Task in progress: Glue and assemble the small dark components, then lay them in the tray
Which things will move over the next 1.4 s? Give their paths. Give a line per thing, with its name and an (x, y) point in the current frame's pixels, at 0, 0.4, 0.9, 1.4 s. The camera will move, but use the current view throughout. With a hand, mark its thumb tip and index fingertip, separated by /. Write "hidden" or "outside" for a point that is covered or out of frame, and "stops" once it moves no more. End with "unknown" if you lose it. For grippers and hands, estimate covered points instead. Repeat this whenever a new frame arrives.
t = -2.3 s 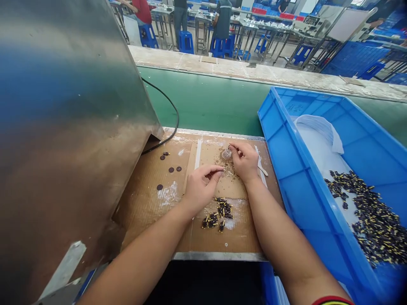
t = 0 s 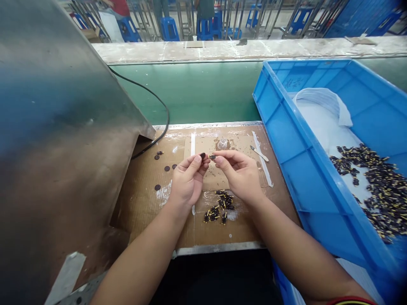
right hand: (216, 161)/(215, 155) (211, 166)/(208, 157) stops

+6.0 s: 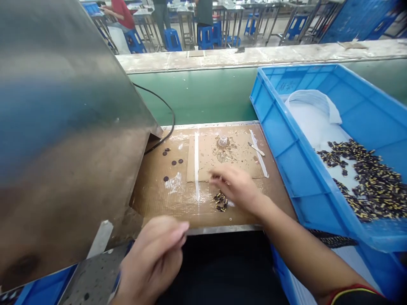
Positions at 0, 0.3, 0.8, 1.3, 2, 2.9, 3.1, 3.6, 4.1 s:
small dark round disc: hidden (222, 148) (209, 146) (212, 148) (212, 149) (210, 149) (209, 147) (209, 147) (212, 148)
small black and yellow component: hidden hidden (228, 129) (224, 134) (223, 134) (231, 125) (227, 138) (220, 147) (221, 148)
left hand: (188, 221)/(192, 220) (219, 154)/(221, 150) (209, 147)/(210, 145) (211, 150)/(213, 147) (212, 151)/(214, 147) (212, 150)/(208, 143) (211, 149)/(210, 146) (211, 150)/(207, 141) (211, 148)/(210, 145)
right hand: (213, 180)/(210, 176) (234, 127)/(234, 131) (230, 131)/(228, 127) (227, 133)/(223, 132) (226, 133)/(223, 132) (234, 128)/(231, 126) (230, 136)/(229, 136) (221, 144)/(221, 145) (221, 144)/(219, 143)

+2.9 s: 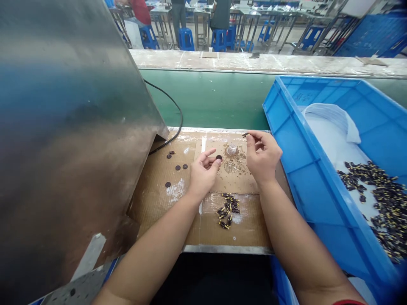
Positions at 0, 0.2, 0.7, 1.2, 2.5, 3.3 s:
small black and yellow component: (245, 135) (239, 149) (231, 158) (232, 160) (220, 158) (222, 157)
right hand: (249, 138)/(245, 136) (243, 147)/(241, 146) (234, 155)/(233, 156) (233, 155)/(231, 154) (224, 162)/(222, 154) (227, 163)/(221, 158)

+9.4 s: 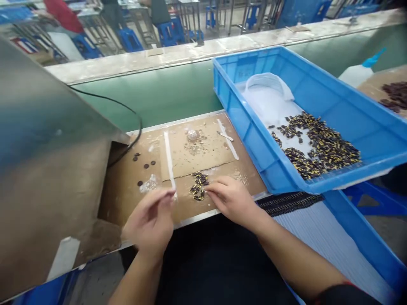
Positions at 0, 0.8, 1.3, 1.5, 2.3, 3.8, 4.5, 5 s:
small dark round disc: hidden (172, 142) (173, 141) (173, 141) (171, 140) (166, 137) stops
small black and yellow component: hidden (190, 123) (188, 126) (187, 127) (188, 128) (179, 129) (167, 138) (166, 138)
right hand: (211, 194)/(206, 194) (192, 123)/(193, 123) (190, 124)/(187, 124) (190, 125)/(185, 125) (191, 126)/(187, 126) (180, 127)/(182, 129) (173, 141)/(168, 136) (173, 142)/(166, 137)

